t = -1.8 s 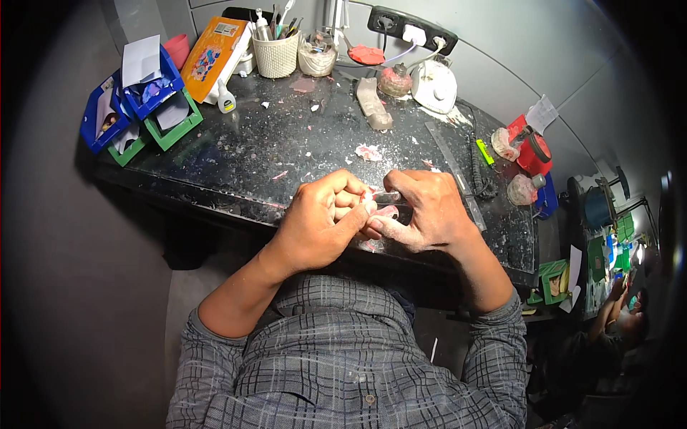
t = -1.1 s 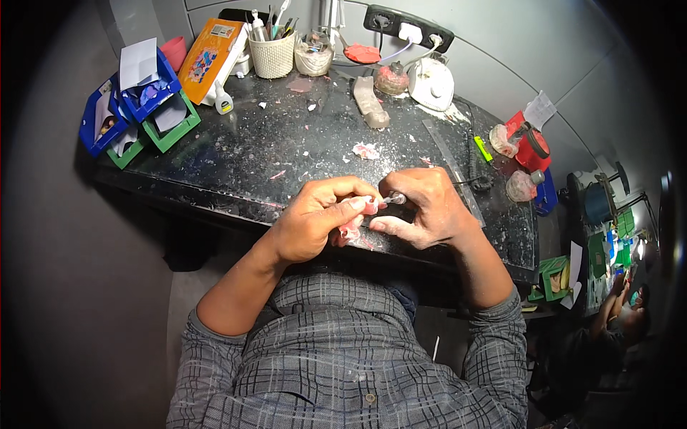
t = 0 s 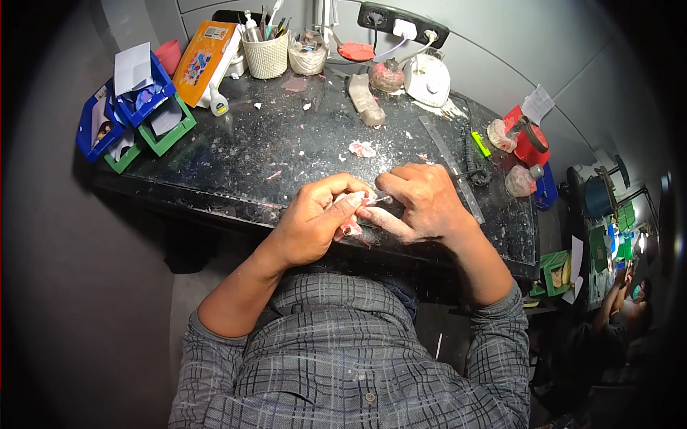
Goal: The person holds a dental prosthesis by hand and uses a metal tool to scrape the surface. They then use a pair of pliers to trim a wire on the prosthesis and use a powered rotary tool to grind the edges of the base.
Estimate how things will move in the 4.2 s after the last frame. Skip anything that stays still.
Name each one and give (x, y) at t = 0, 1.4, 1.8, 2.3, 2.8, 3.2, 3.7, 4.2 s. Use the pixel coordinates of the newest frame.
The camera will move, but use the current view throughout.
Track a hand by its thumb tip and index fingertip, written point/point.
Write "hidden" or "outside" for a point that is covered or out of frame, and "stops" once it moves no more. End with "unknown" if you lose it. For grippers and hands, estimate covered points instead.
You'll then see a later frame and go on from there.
pink dental prosthesis: (353, 213) (347, 211) (353, 210) (360, 212) (368, 208) (367, 207) (363, 193) (357, 178)
left hand: (360, 196)/(371, 199) (354, 193)/(367, 197) (357, 194)/(370, 194) (361, 198)/(371, 194) (365, 202)/(372, 192) (363, 201)/(370, 189) (357, 194)/(353, 182) (347, 186)/(348, 185)
right hand: (365, 214)/(397, 197) (365, 214)/(394, 193) (367, 214)/(397, 194) (368, 218)/(389, 198) (368, 218)/(385, 206) (365, 217)/(386, 209) (364, 212)/(386, 199) (358, 199)/(394, 203)

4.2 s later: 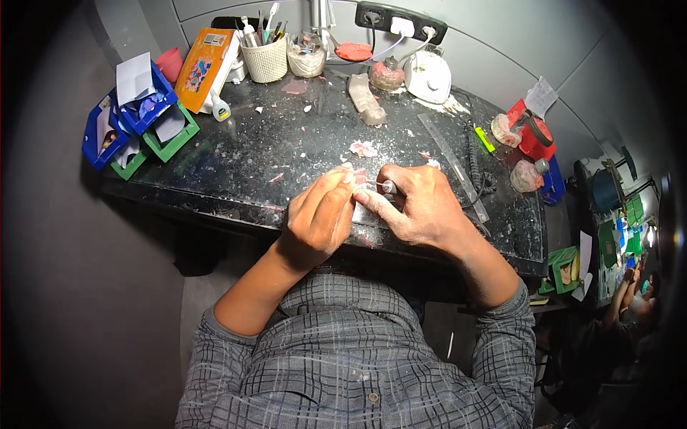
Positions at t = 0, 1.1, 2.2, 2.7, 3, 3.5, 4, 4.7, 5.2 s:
left hand: (348, 187)/(348, 186) (344, 193)/(350, 178) (342, 192)/(352, 176) (341, 192)/(353, 175) (341, 191)/(351, 174) (344, 187)/(350, 176) (347, 185)/(345, 176) (346, 186)/(342, 178) (351, 189)/(351, 171)
right hand: (359, 199)/(396, 203) (359, 195)/(392, 196) (356, 194)/(389, 194) (357, 195)/(389, 192) stops

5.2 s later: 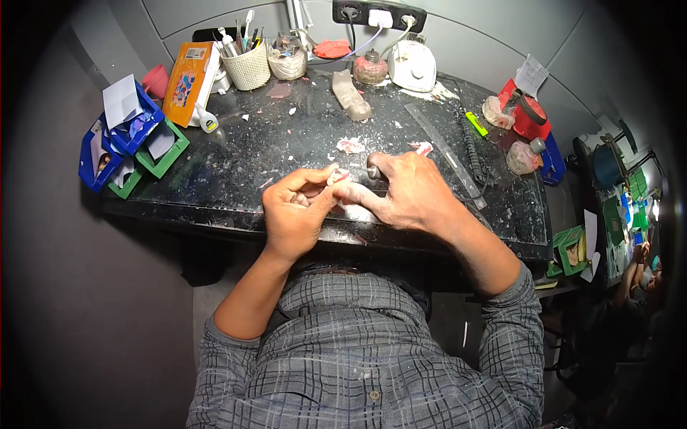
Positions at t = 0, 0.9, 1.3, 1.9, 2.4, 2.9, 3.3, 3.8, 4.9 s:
pink dental prosthesis: (338, 177) (343, 211) (342, 213) (346, 208) (345, 208) (346, 202) (347, 200) (346, 203) (326, 232)
corded rotary handpiece: (374, 172) (372, 192) (375, 191) (379, 183) (378, 189) (377, 188) (375, 190) (376, 187) (399, 180)
left hand: (339, 187)/(338, 169) (340, 190)/(352, 187) (338, 192)/(350, 190) (341, 190)/(354, 192) (338, 190)/(352, 189) (338, 186)/(351, 188) (340, 185)/(353, 186) (341, 185)/(351, 180) (335, 219)/(347, 221)
right hand: (340, 194)/(384, 183) (349, 213)/(378, 194) (352, 212)/(383, 188) (355, 211)/(377, 193) (355, 210)/(383, 194) (353, 213)/(386, 193) (355, 214)/(382, 191) (361, 216)/(376, 189) (379, 197)/(388, 187)

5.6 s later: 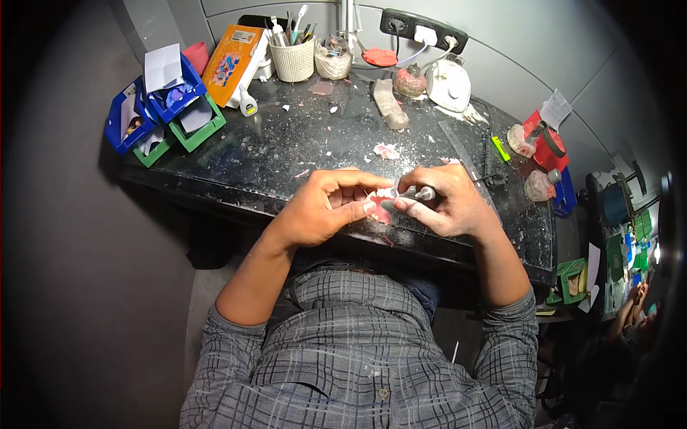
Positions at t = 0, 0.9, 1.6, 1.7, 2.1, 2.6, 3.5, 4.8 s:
pink dental prosthesis: (379, 205) (392, 207) (398, 225) (398, 226) (395, 227) (391, 231) (393, 231) (377, 210)
corded rotary handpiece: (426, 194) (430, 203) (417, 212) (417, 212) (417, 211) (412, 220) (411, 222) (408, 206)
left hand: (374, 205)/(390, 185) (382, 211)/(387, 188) (379, 217)/(388, 209) (378, 217)/(389, 210) (378, 220)/(388, 207) (387, 224)/(370, 207) (389, 221)/(362, 208) (367, 212)/(366, 215)
right hand: (404, 204)/(407, 195) (401, 230)/(413, 206) (396, 257)/(417, 219) (396, 257)/(417, 219) (394, 255)/(428, 217) (390, 267)/(420, 226) (388, 268)/(415, 230) (380, 223)/(423, 206)

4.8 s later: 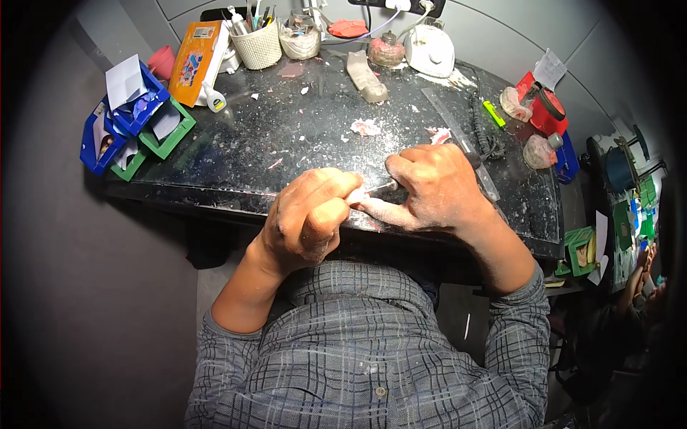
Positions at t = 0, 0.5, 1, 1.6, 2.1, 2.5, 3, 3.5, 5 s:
pink dental prosthesis: (354, 196) (356, 194) (350, 198) (358, 208) (360, 209) (353, 203) (349, 191) (357, 187) (379, 216)
corded rotary handpiece: (393, 186) (390, 185) (389, 189) (384, 197) (383, 198) (382, 198) (402, 181) (415, 186) (403, 201)
left hand: (345, 198)/(340, 204) (345, 203)/(344, 200) (336, 192)/(332, 193) (342, 190)/(322, 187) (350, 192)/(321, 191) (353, 193)/(322, 191) (344, 186)/(325, 178) (345, 182)/(348, 168) (376, 217)/(370, 197)
right hand: (363, 208)/(410, 184) (361, 205)/(406, 182) (358, 222)/(409, 189) (356, 235)/(406, 198) (354, 235)/(403, 199) (356, 235)/(403, 199) (372, 214)/(403, 187) (384, 200)/(388, 180) (377, 248)/(404, 210)

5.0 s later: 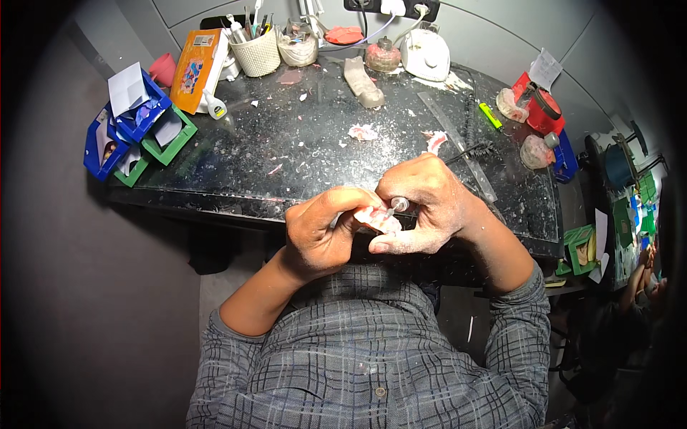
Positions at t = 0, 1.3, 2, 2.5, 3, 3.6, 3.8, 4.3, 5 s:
pink dental prosthesis: (377, 219) (378, 219) (380, 224) (379, 226) (377, 226) (376, 224) (375, 223) (370, 216) (359, 202)
corded rotary handpiece: (399, 204) (399, 204) (397, 206) (395, 207) (397, 208) (398, 208) (400, 210) (405, 199) (416, 186)
left hand: (374, 220)/(367, 200) (374, 217)/(369, 202) (376, 224)/(371, 207) (367, 215)/(376, 209) (369, 217)/(373, 210) (371, 217)/(372, 209) (369, 216)/(370, 208) (362, 208)/(365, 198) (338, 194)/(349, 189)
right hand: (375, 250)/(401, 213) (374, 250)/(404, 214) (375, 257)/(403, 216) (377, 260)/(402, 219) (379, 259)/(396, 216) (376, 258)/(401, 216) (378, 257)/(400, 216) (375, 240)/(409, 204) (381, 215)/(403, 191)

